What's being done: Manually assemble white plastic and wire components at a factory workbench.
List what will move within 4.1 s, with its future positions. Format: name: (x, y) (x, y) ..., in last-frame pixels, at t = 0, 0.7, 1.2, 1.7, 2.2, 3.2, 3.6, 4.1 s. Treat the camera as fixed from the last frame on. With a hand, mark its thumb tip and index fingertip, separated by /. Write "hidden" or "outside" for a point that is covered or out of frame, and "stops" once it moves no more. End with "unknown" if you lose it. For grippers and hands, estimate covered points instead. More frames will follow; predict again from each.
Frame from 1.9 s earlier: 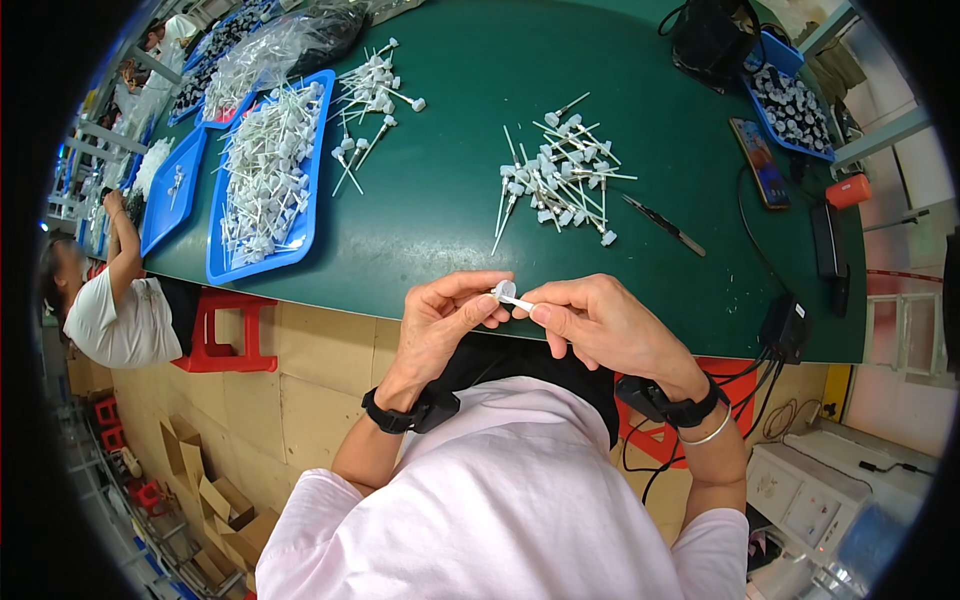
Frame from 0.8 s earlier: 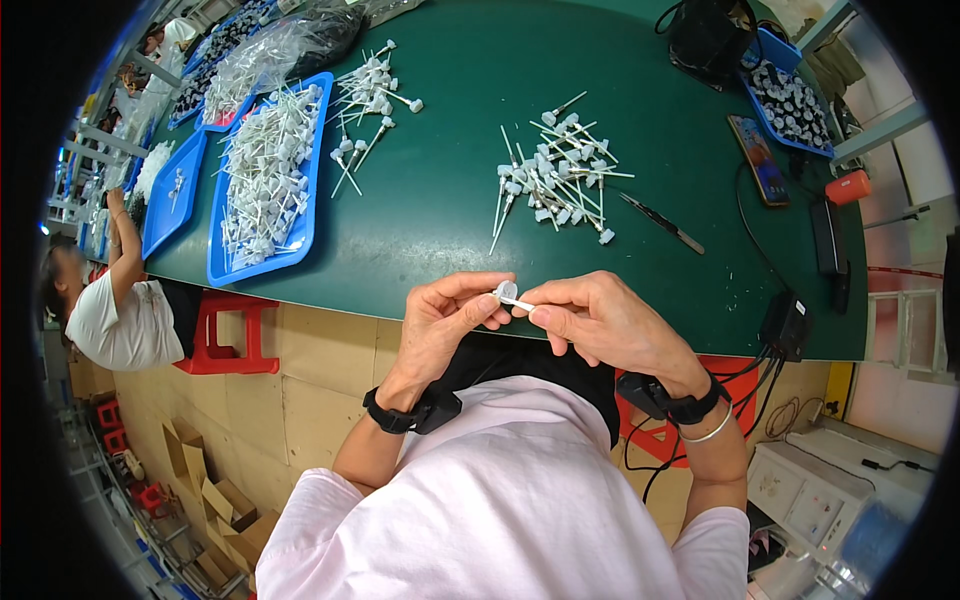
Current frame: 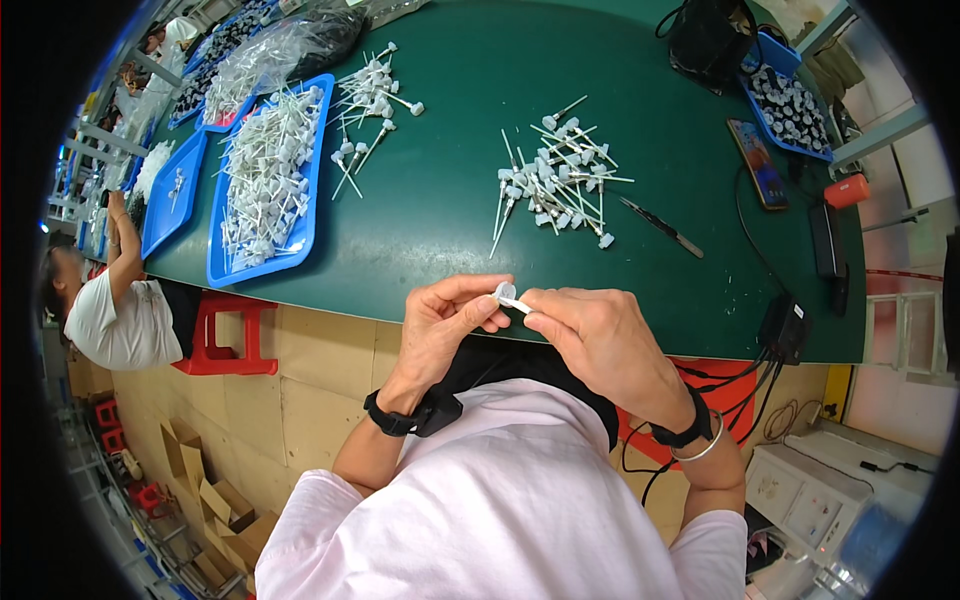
right hand: (535, 317)/(527, 303) (539, 325)/(544, 308) (534, 320)/(534, 299) (545, 325)/(533, 300) (543, 311)/(533, 312) (538, 310)/(547, 335) (538, 314)/(532, 325) (545, 323)/(530, 308)

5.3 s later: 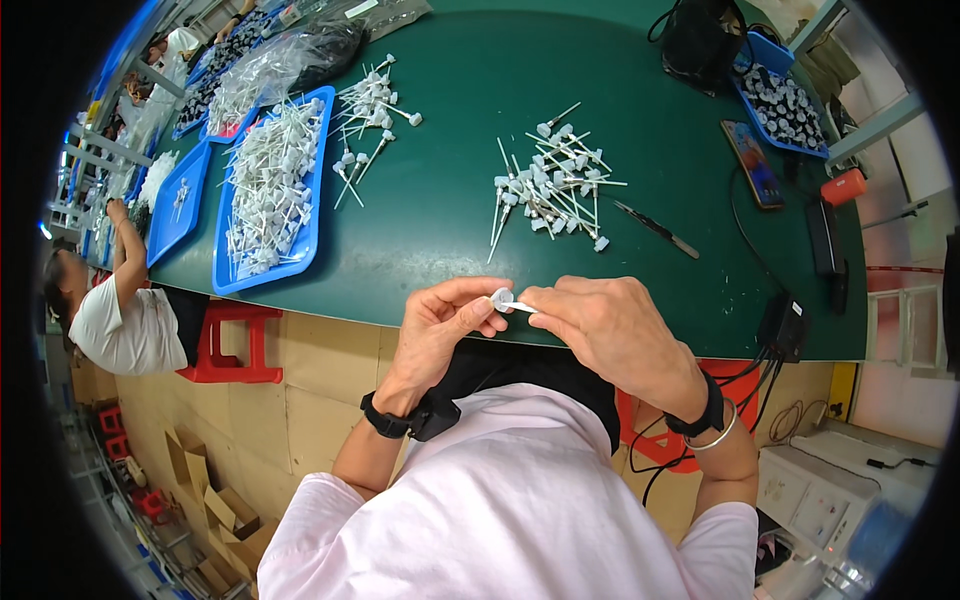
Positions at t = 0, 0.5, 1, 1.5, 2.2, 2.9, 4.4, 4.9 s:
white-tipped metal tweezers: (531, 309) (539, 288) (669, 222) (665, 188) (535, 280) (539, 313) (542, 321) (534, 322)
white plastic cap with wire stem: hidden hidden hidden hidden (479, 273) (493, 292) (505, 301) (507, 307)
dark slim tweezers: (657, 228) (657, 228) (666, 191) (672, 162) (679, 195) stops
left hand: (488, 302)/(502, 285) (481, 296)/(497, 278) (261, 199)/(254, 188) (492, 190)/(482, 188) (465, 277)/(465, 265) (484, 307)/(489, 280) (495, 310)/(504, 289) (497, 314)/(506, 298)
right hand: (538, 317)/(530, 301) (561, 298)/(552, 273) (664, 234)/(676, 225) (657, 199)/(669, 185) (533, 291)/(532, 269) (531, 321)/(525, 303) (543, 321)/(539, 321) (550, 331)/(545, 319)

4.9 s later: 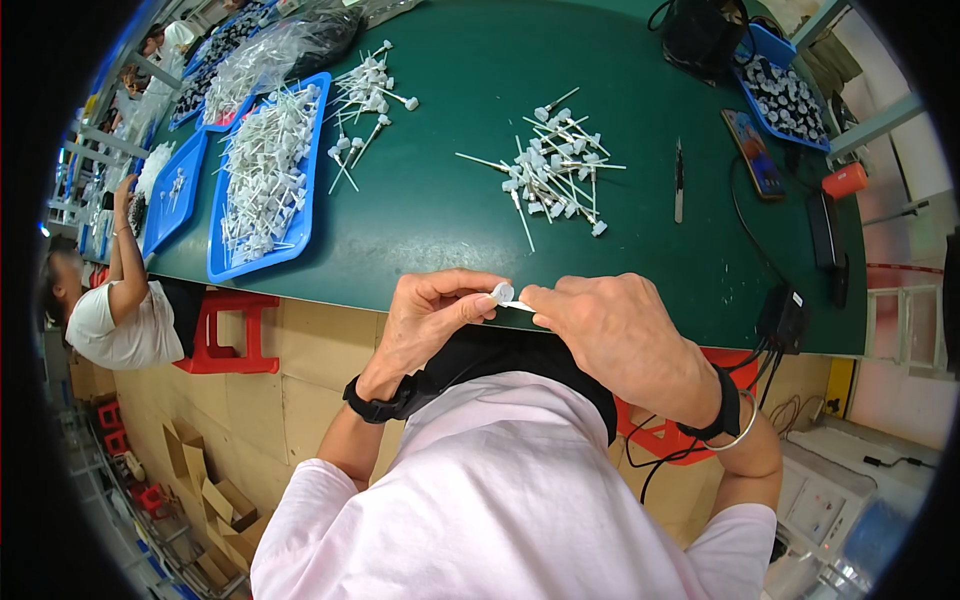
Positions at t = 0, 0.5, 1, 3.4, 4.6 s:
right hand: (546, 316)/(541, 304) (549, 321)/(547, 308) (556, 317)/(555, 302) (544, 306)/(544, 326) (544, 312)/(539, 306)

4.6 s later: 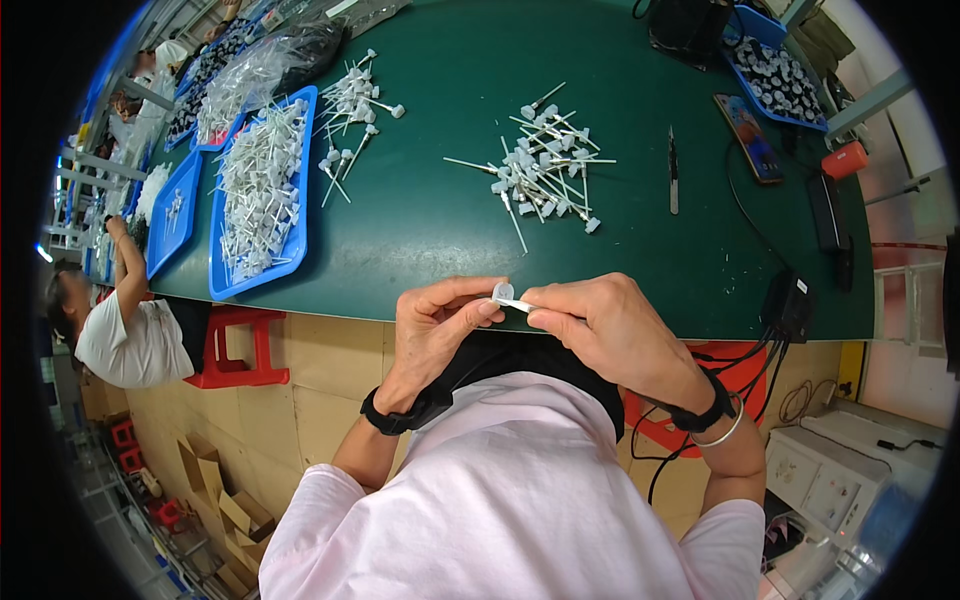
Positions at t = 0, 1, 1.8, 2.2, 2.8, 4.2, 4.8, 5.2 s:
white-tipped metal tweezers: (533, 309) (532, 307) (524, 307) (538, 278) (607, 271) (577, 277) (556, 285) (512, 295)
white plastic cap with wire stem: hidden hidden hidden hidden hidden hidden (482, 250) (481, 275)
left hand: (492, 306)/(497, 282) (492, 305)/(499, 283) (492, 303)/(497, 282) (480, 293)/(485, 267) (247, 211)/(230, 197) (507, 198)/(486, 206) (481, 265)/(471, 259) (482, 282)/(476, 268)
right hand: (536, 315)/(532, 309) (538, 322)/(542, 304) (541, 320)/(535, 299) (546, 300)/(537, 272) (603, 283)/(598, 253) (569, 288)/(568, 260) (548, 302)/(544, 278) (506, 302)/(500, 281)

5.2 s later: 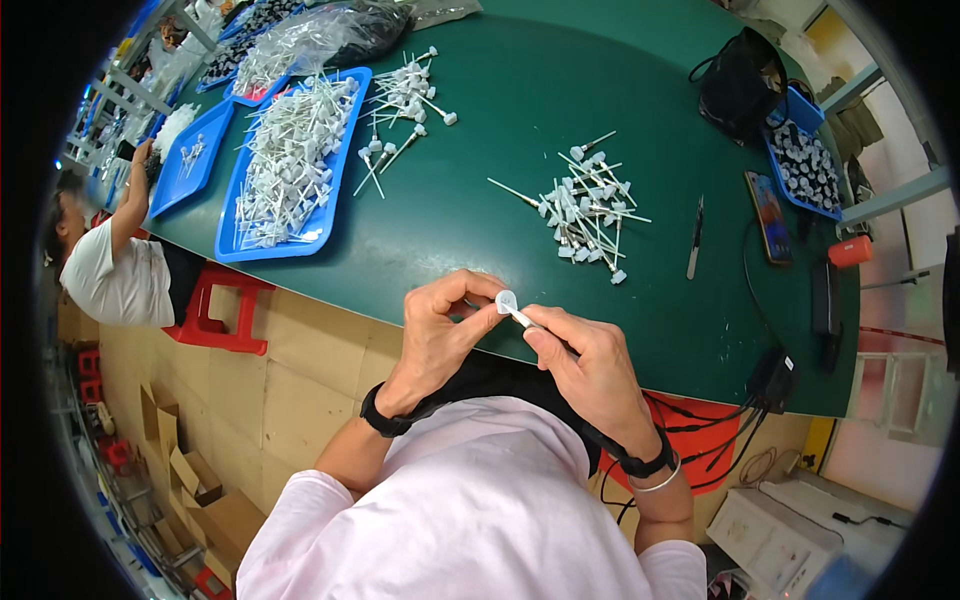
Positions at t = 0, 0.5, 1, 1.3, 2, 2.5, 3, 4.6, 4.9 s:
white-tipped metal tweezers: (535, 328) (542, 334) (547, 338) (549, 336) (547, 336) (547, 338) stops
white plastic cap with wire stem: (506, 301) (505, 305) (510, 310) (512, 312) (513, 312) (514, 315) (516, 317) stops
left hand: (505, 308)/(503, 294) (494, 315)/(503, 298) (501, 318)/(510, 303) (502, 319)/(511, 304) (501, 319)/(512, 304) (501, 319)/(512, 306) (503, 321)/(513, 309) (508, 328)/(519, 313) (508, 328)/(519, 316)
right hand: (529, 334)/(526, 312) (539, 337)/(530, 320) (546, 338)/(536, 338) (548, 337)/(542, 343) (546, 335)/(543, 348) (546, 335)/(545, 352) (546, 340)/(531, 335) (551, 347)/(537, 337) (550, 351)/(536, 333)

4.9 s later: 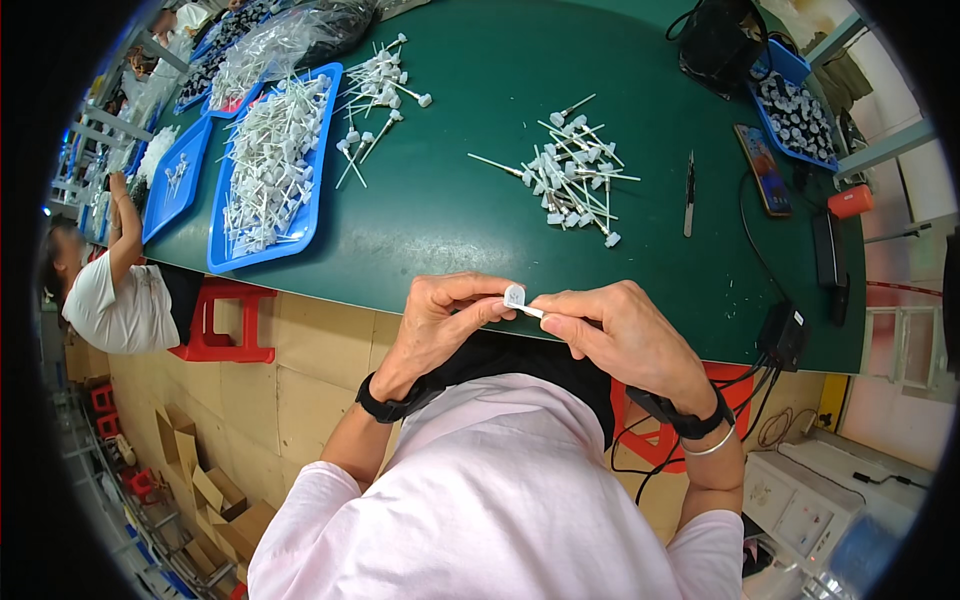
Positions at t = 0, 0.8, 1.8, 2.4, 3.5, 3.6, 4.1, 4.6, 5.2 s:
right hand: (548, 322)/(532, 306) (548, 330)/(548, 312) (554, 330)/(557, 314) (553, 327)/(559, 316) (557, 327)/(551, 305) (558, 328)/(550, 304) (567, 317)/(559, 304) (562, 312)/(563, 320) (563, 314)/(569, 321)

